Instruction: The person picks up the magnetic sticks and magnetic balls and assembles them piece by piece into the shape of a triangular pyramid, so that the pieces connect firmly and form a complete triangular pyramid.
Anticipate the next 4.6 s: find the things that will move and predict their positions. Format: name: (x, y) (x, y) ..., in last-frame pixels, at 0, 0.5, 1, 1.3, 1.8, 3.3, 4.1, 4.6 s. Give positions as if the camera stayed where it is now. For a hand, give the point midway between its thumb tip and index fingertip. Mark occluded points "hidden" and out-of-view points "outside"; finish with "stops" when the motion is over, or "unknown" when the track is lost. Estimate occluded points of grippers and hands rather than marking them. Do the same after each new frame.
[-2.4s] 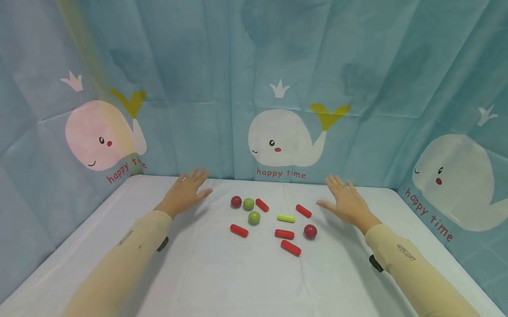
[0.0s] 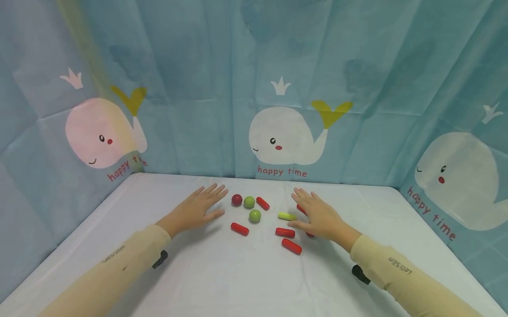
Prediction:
left hand: (220, 203) (222, 207) (226, 214) (226, 219) (227, 221) (231, 223) (231, 227) (232, 227)
right hand: (286, 211) (281, 213) (276, 214) (272, 214) (266, 215) (256, 206) (251, 209) (249, 212)

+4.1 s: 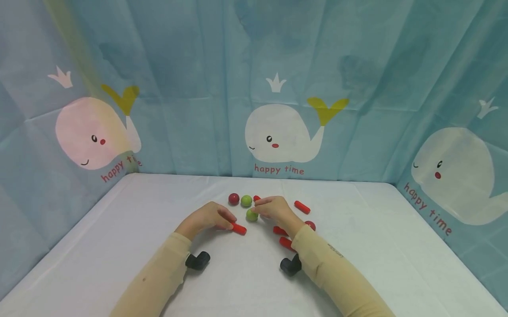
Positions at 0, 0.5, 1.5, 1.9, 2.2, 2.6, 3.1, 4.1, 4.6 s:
red magnetic stick: (237, 228) (238, 228) (241, 226) (243, 219) (248, 215) (253, 214) (256, 216) (257, 216) (260, 213)
green magnetic ball: (252, 215) (251, 215) (261, 213) (267, 213) (271, 212) (272, 213) (270, 215) (272, 216) (275, 213)
left hand: (228, 226) (229, 227) (232, 226) (235, 221) (239, 217) (245, 215) (248, 217) (249, 217) (239, 198)
right hand: (248, 208) (246, 211) (257, 209) (262, 209) (265, 209) (267, 210) (265, 212) (267, 214) (271, 212)

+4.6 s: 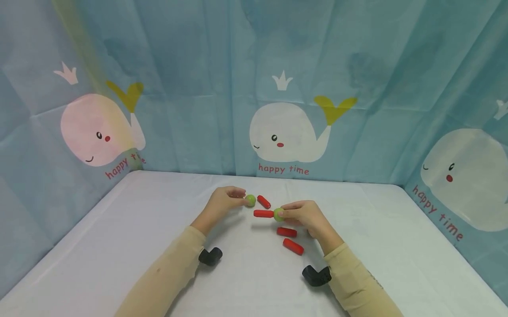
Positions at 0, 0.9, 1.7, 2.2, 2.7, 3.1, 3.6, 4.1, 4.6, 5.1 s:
green magnetic ball: (250, 201) (250, 201) (249, 203) (246, 214) (244, 218) (245, 215) (248, 214) (250, 215) (251, 211) (249, 210)
left hand: (242, 198) (247, 195) (247, 203) (244, 215) (242, 218) (241, 215) (244, 215) (247, 215) (248, 211) (246, 209)

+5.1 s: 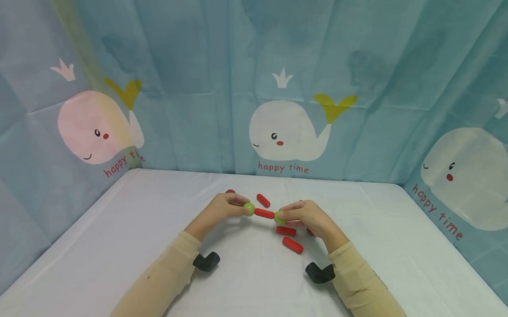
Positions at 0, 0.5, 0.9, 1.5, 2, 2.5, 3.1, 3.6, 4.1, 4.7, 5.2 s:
red magnetic stick: (264, 213) (265, 216) (267, 219) (272, 223) (276, 219) (285, 210) (287, 209) (286, 210) (284, 211) (282, 214) (280, 215)
green magnetic ball: (280, 217) (281, 222) (283, 226) (288, 232) (291, 230) (298, 222) (299, 221) (299, 222) (297, 223) (295, 225) (293, 226)
green magnetic ball: (248, 209) (249, 210) (252, 212) (258, 213) (262, 209) (273, 199) (275, 198) (275, 198) (273, 201) (270, 203) (269, 204)
red magnetic stick: (286, 231) (286, 231) (286, 231) (286, 231) (286, 231) (286, 231) (286, 231) (270, 230) (256, 232) (253, 232) (251, 223)
left hand: (246, 208) (247, 210) (249, 211) (255, 212) (256, 210) (267, 220) (278, 229) (262, 231) (248, 231) (249, 236) (247, 227)
right hand: (273, 215) (272, 219) (269, 221) (268, 222) (272, 219) (281, 210) (283, 208) (282, 209) (280, 210) (278, 213) (276, 214)

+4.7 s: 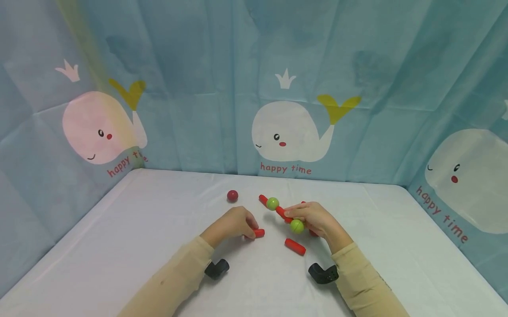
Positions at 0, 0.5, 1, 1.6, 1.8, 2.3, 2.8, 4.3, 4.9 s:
red magnetic stick: (284, 215) (282, 216) (281, 218) (280, 218) (280, 220) stops
green magnetic ball: (297, 226) (295, 228) (295, 228) (294, 230) (294, 232) (293, 237) (290, 241) stops
red magnetic stick: (255, 233) (253, 224) (257, 219) stops
left hand: (251, 236) (249, 228) (253, 221) (254, 219) (254, 219) (254, 221) (254, 219) (226, 190) (233, 201)
right hand: (280, 214) (278, 215) (277, 217) (276, 218) stops

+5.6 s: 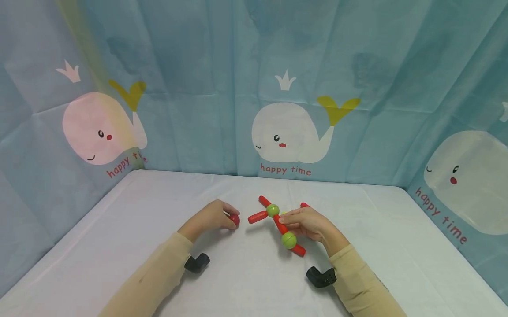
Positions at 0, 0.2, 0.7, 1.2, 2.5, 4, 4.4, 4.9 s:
right hand: (274, 221) (275, 220) (275, 220) (274, 221) (274, 219) (296, 214) (292, 217) (291, 220)

